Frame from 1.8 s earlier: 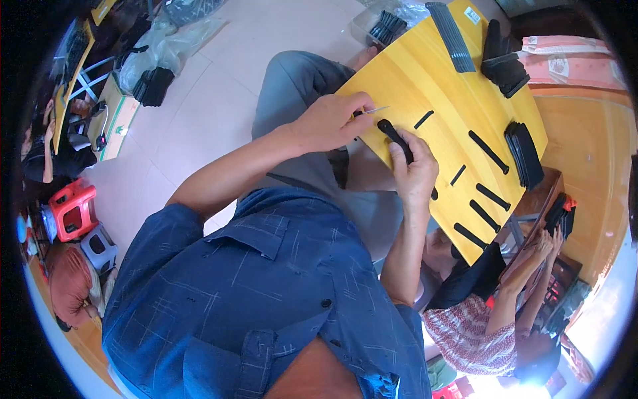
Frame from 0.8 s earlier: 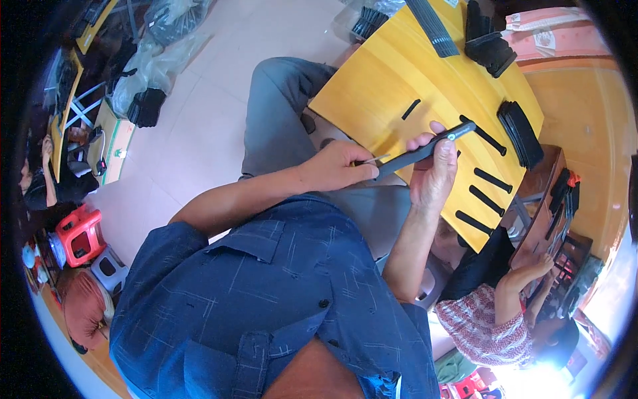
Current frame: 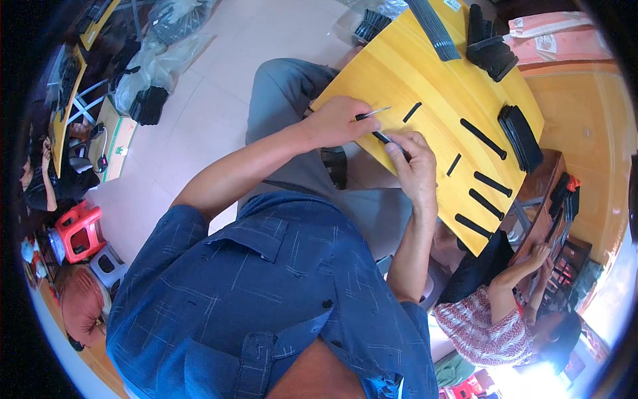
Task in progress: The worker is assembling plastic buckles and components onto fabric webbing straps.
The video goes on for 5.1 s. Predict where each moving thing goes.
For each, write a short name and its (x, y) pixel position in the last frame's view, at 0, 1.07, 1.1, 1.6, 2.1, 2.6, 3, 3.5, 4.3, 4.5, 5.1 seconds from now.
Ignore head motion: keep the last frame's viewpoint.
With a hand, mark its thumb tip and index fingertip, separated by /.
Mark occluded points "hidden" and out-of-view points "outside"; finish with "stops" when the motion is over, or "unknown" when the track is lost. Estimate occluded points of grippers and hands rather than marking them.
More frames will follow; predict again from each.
yellow-handled screwdriver: (362, 117) (361, 135) (361, 135) (367, 136) (369, 138) (363, 134) (359, 132) (353, 129) (352, 125) (345, 123) (356, 142)
black buckle strap with logo: (393, 146) (392, 150) (392, 150) (393, 152) (392, 152) (388, 150) (386, 149) (382, 147) (381, 145) (382, 143) (388, 167)
black buckle strap with logo: (393, 146) (392, 151) (392, 151) (393, 153) (391, 153) (388, 151) (386, 148) (382, 146) (382, 147) (384, 145) (390, 167)
left hand: (378, 126)/(366, 128) (349, 147)/(362, 138) (349, 147)/(362, 138) (349, 146)/(358, 140) (344, 146)/(356, 137) (341, 139)/(347, 134) (335, 133)/(340, 133) (337, 129)/(340, 127) (334, 130)/(340, 130) (337, 128)/(341, 125) (376, 156)/(372, 154)
right hand: (387, 146)/(388, 137) (379, 146)/(380, 137) (379, 146)/(380, 137) (379, 147)/(379, 139) (379, 147)/(379, 141) (380, 148)/(380, 141) (380, 147)/(379, 141) (381, 147)/(380, 140) (371, 131)/(371, 130) (372, 128)/(373, 128) (376, 149)/(376, 147)

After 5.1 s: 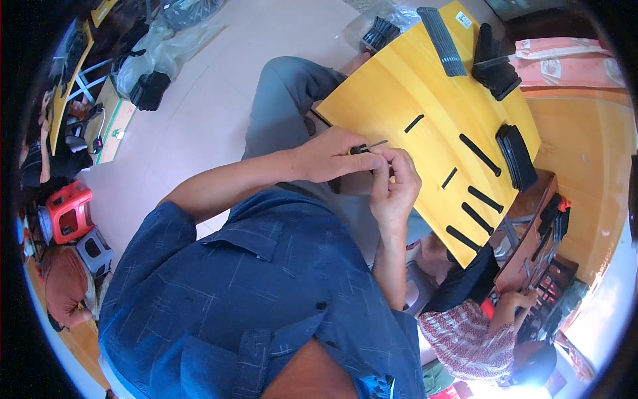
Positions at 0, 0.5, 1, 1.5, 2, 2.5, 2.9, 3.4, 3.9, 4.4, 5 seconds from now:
yellow-handled screwdriver: (360, 149) (366, 154) (378, 164) (381, 162) (343, 112) (230, 82) (365, 40) (396, 75) (406, 71) stops
black buckle strap with logo: (390, 176) (376, 179) (375, 199) (387, 197) (424, 157) (313, 57) (422, 69) (436, 76) stops
black buckle strap with logo: (390, 176) (376, 179) (374, 199) (387, 197) (486, 208) (503, 259) (455, 235) (443, 224) (427, 205) (425, 192) (424, 182)
left hand: (377, 164)/(373, 161) (378, 167)/(370, 161) (381, 182)/(374, 178) (391, 181)/(377, 185) (368, 120)/(365, 142) (250, 46)/(256, 61) (388, 47)/(383, 61) (392, 79)/(396, 70) (411, 170)/(413, 151) (393, 171)/(393, 169) (394, 150)/(398, 149)
right hand: (377, 156)/(378, 155) (384, 163)/(384, 164) (374, 190)/(388, 185) (391, 184)/(396, 187) (528, 249)/(525, 242) (530, 298)/(535, 276) (496, 265)/(491, 255) (486, 250)/(482, 238) (474, 229)/(468, 225) (462, 214)/(458, 219) (445, 209)/(452, 200)

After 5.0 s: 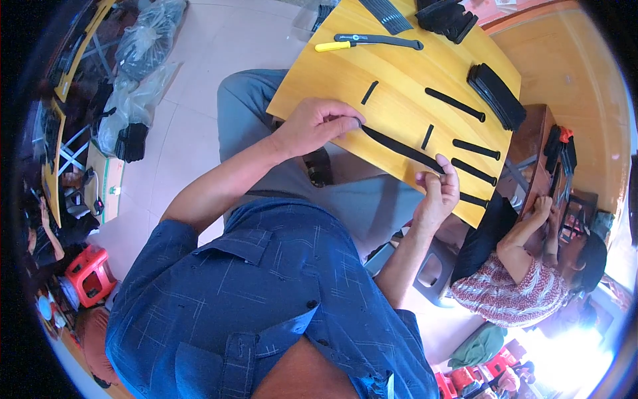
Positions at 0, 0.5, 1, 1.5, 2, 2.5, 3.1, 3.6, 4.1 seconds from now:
black buckle strap with logo: (401, 148) (404, 114) (408, 101) stops
left hand: (356, 124)/(362, 122) (364, 91)/(365, 96) (362, 81)/(361, 86) (362, 81)/(356, 85) (362, 80)/(354, 81) (361, 79)/(353, 79) (357, 82)/(361, 71) (373, 139)/(384, 95) (365, 130)/(372, 85)
right hand: (434, 169)/(438, 158) (444, 142)/(445, 138) (443, 135)/(444, 136) (440, 134)/(439, 135) (439, 132)/(437, 135) (437, 129)/(437, 131) (436, 130)/(456, 122) (376, 131)/(400, 103) (396, 135)/(430, 118)

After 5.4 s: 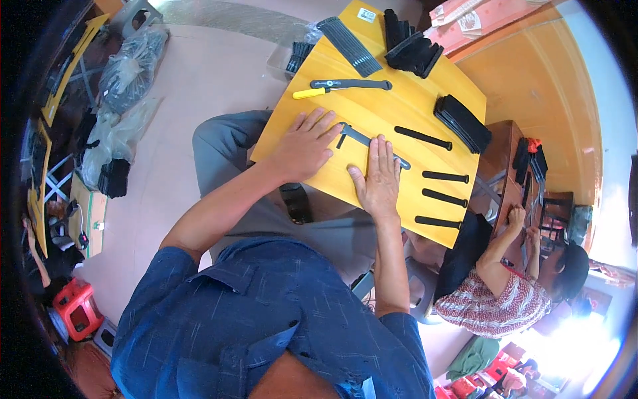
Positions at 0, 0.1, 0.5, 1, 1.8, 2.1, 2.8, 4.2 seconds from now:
black buckle strap with logo: (424, 138) (424, 138) (423, 137) (424, 139) (407, 175) (398, 186) (368, 174) (367, 149)
left hand: (327, 152)/(338, 126) (326, 151)/(338, 125) (329, 149)/(335, 121) (331, 148)/(336, 120) (347, 142)/(358, 149) (348, 155)/(354, 153) (332, 152)/(329, 154) (332, 131)/(324, 134)
right hand: (349, 167)/(376, 141) (361, 165)/(387, 140) (411, 138)/(415, 127) (409, 141)/(415, 131) (448, 189)/(435, 184) (439, 197)/(421, 197) (391, 185)/(393, 184) (403, 166)/(400, 166)

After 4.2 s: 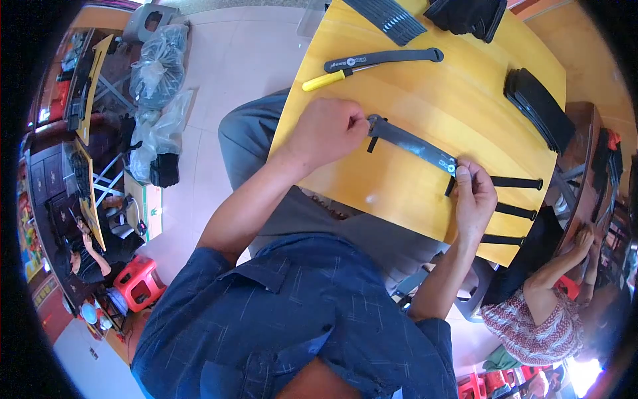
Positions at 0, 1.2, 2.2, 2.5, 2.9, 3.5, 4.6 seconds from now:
left hand: (365, 123)/(356, 127) (368, 124)/(355, 128) (367, 120)/(358, 123) (368, 117)/(357, 121) (365, 117)/(356, 120) (366, 118)/(357, 117) (382, 173)/(389, 120)
right hand: (461, 166)/(459, 163) (463, 165)/(460, 163) (464, 162)/(462, 159) (462, 160)/(460, 159) (461, 158)/(459, 161) (462, 158)/(476, 158) (426, 182)/(470, 156)

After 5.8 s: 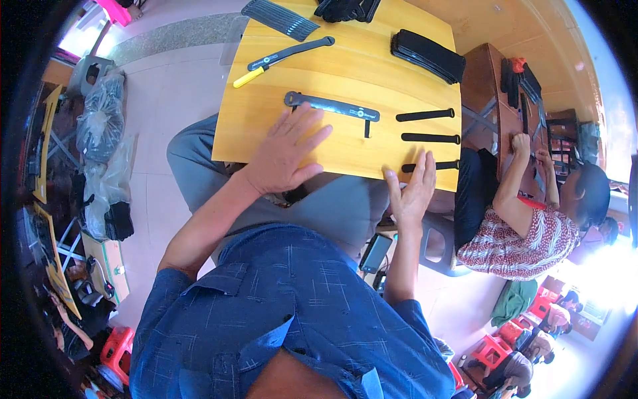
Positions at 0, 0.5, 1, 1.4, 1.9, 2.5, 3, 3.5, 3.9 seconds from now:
black buckle strap with logo: (433, 167) (411, 184) (375, 168) (341, 150) (330, 131) (329, 114) stops
left hand: (318, 166)/(328, 128) (333, 189)/(345, 159) (345, 188)/(352, 174) (298, 149)/(305, 148) (285, 125)/(285, 134) (285, 106)/(282, 113) stops
right hand: (389, 171)/(423, 151) (407, 189)/(417, 177) (442, 156)/(432, 139) (400, 147)/(392, 143) (385, 136)/(385, 132) (382, 122)/(382, 119) stops

